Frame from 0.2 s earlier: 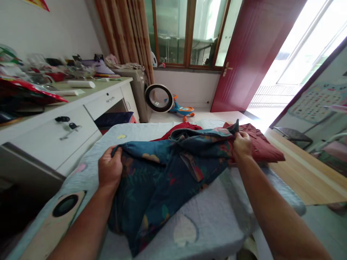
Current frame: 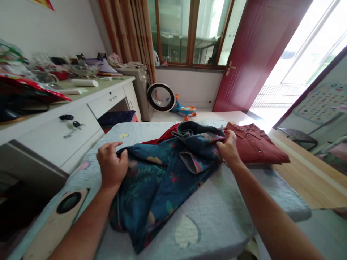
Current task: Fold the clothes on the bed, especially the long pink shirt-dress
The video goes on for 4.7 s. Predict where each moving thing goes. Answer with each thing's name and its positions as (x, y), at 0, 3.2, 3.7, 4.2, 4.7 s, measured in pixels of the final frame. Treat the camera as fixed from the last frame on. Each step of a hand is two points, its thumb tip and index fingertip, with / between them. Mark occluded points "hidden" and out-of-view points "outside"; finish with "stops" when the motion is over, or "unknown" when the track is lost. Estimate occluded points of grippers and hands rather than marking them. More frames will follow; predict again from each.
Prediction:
blue patterned garment: (165, 173) (138, 165) (107, 151) (111, 160) (112, 147)
dark red garment: (165, 134) (158, 134) (109, 131) (107, 142) (104, 134)
left hand: (126, 149)/(124, 143) (144, 165)/(149, 140) (93, 158)/(98, 136) (101, 164)/(94, 141) (91, 146)/(88, 129)

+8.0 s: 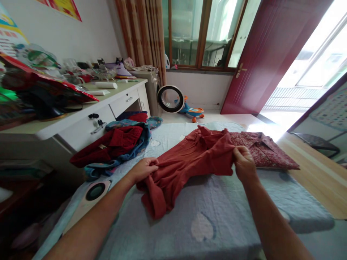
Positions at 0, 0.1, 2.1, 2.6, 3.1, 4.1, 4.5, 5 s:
rust-red shirt: (187, 162) (197, 166) (185, 181) (160, 151) (115, 130) (109, 138) stops
red small-print floral garment: (263, 150) (263, 150) (263, 150) (263, 150) (263, 150) (238, 144) (224, 140) (192, 165)
left hand: (159, 167)/(157, 168) (148, 155)/(148, 157) (175, 214)/(179, 167) (144, 161)/(155, 143) (112, 146)/(105, 135) (180, 165)/(182, 153) (195, 152)/(199, 153) (177, 176)/(182, 174)
right hand: (232, 148)/(233, 152) (260, 152)/(259, 155) unknown

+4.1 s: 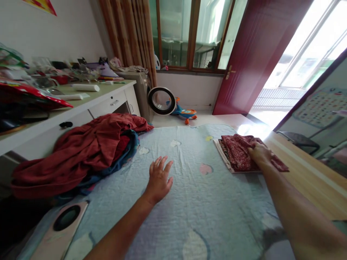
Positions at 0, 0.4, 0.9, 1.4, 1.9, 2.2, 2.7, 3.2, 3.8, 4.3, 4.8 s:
red small-print floral garment: (230, 151) (218, 150) (182, 180) (165, 160) (163, 177) (166, 175) (158, 176) (169, 183) (169, 177) (167, 180) (165, 185)
left hand: (170, 176)/(173, 162) (185, 162)/(190, 163) (166, 192)/(171, 189) (130, 180)/(127, 175) (141, 191)/(139, 174) (138, 193)/(144, 185) (141, 197)/(138, 178) (137, 216)/(153, 194) (132, 214)/(146, 189) (142, 230)/(148, 193) (123, 232)/(149, 197)

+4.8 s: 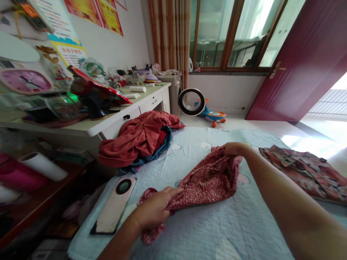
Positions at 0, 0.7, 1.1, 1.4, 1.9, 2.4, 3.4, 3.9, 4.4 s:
red small-print floral garment: (203, 182) (143, 121) (141, 128) (134, 136) stops
coral large-flower shirt: (304, 170) (304, 170) (304, 170) (304, 170) (305, 172) (245, 193) (207, 186) (202, 184) (201, 177)
left hand: (164, 212)/(184, 189) (144, 143)/(141, 134) (147, 143)/(143, 133) (182, 157)/(181, 147) (206, 186)/(206, 177) (210, 171)/(207, 162) (162, 171)/(157, 162) (171, 184)/(172, 184) (158, 185)/(164, 176)

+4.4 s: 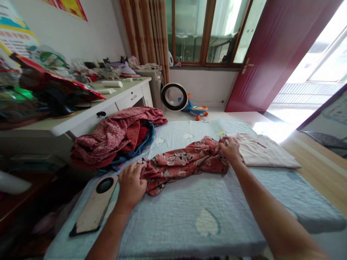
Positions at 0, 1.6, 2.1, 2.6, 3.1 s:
coral large-flower shirt: (182, 163) (176, 144) (126, 120) (121, 127) (123, 131)
left hand: (141, 177)/(146, 168) (151, 163)/(158, 153) (114, 138)/(108, 126) (139, 140)/(138, 129) (174, 161)/(177, 153)
right hand: (221, 143)/(223, 138) (202, 132)/(201, 131) unknown

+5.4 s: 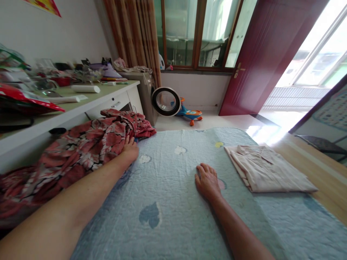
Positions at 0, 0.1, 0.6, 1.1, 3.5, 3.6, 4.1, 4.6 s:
coral large-flower shirt: (87, 148) (92, 156) stops
pale pink shirt-dress: (267, 168) (267, 168) (267, 168) (267, 168) (229, 151) (203, 153) (187, 172) (188, 173)
left hand: (140, 156)/(140, 152) (145, 156)/(145, 153) (190, 197)/(188, 181) (191, 199)/(188, 182) (211, 146)/(213, 139) (188, 155)/(190, 148) (164, 185)/(156, 172) (167, 189)/(158, 174)
right hand: (197, 175)/(196, 168) (198, 175)/(196, 168) (205, 171)/(204, 165) (245, 178)/(244, 167) (279, 185)/(279, 181) (279, 185)/(279, 181) (249, 175)/(250, 168) (242, 172)/(242, 165)

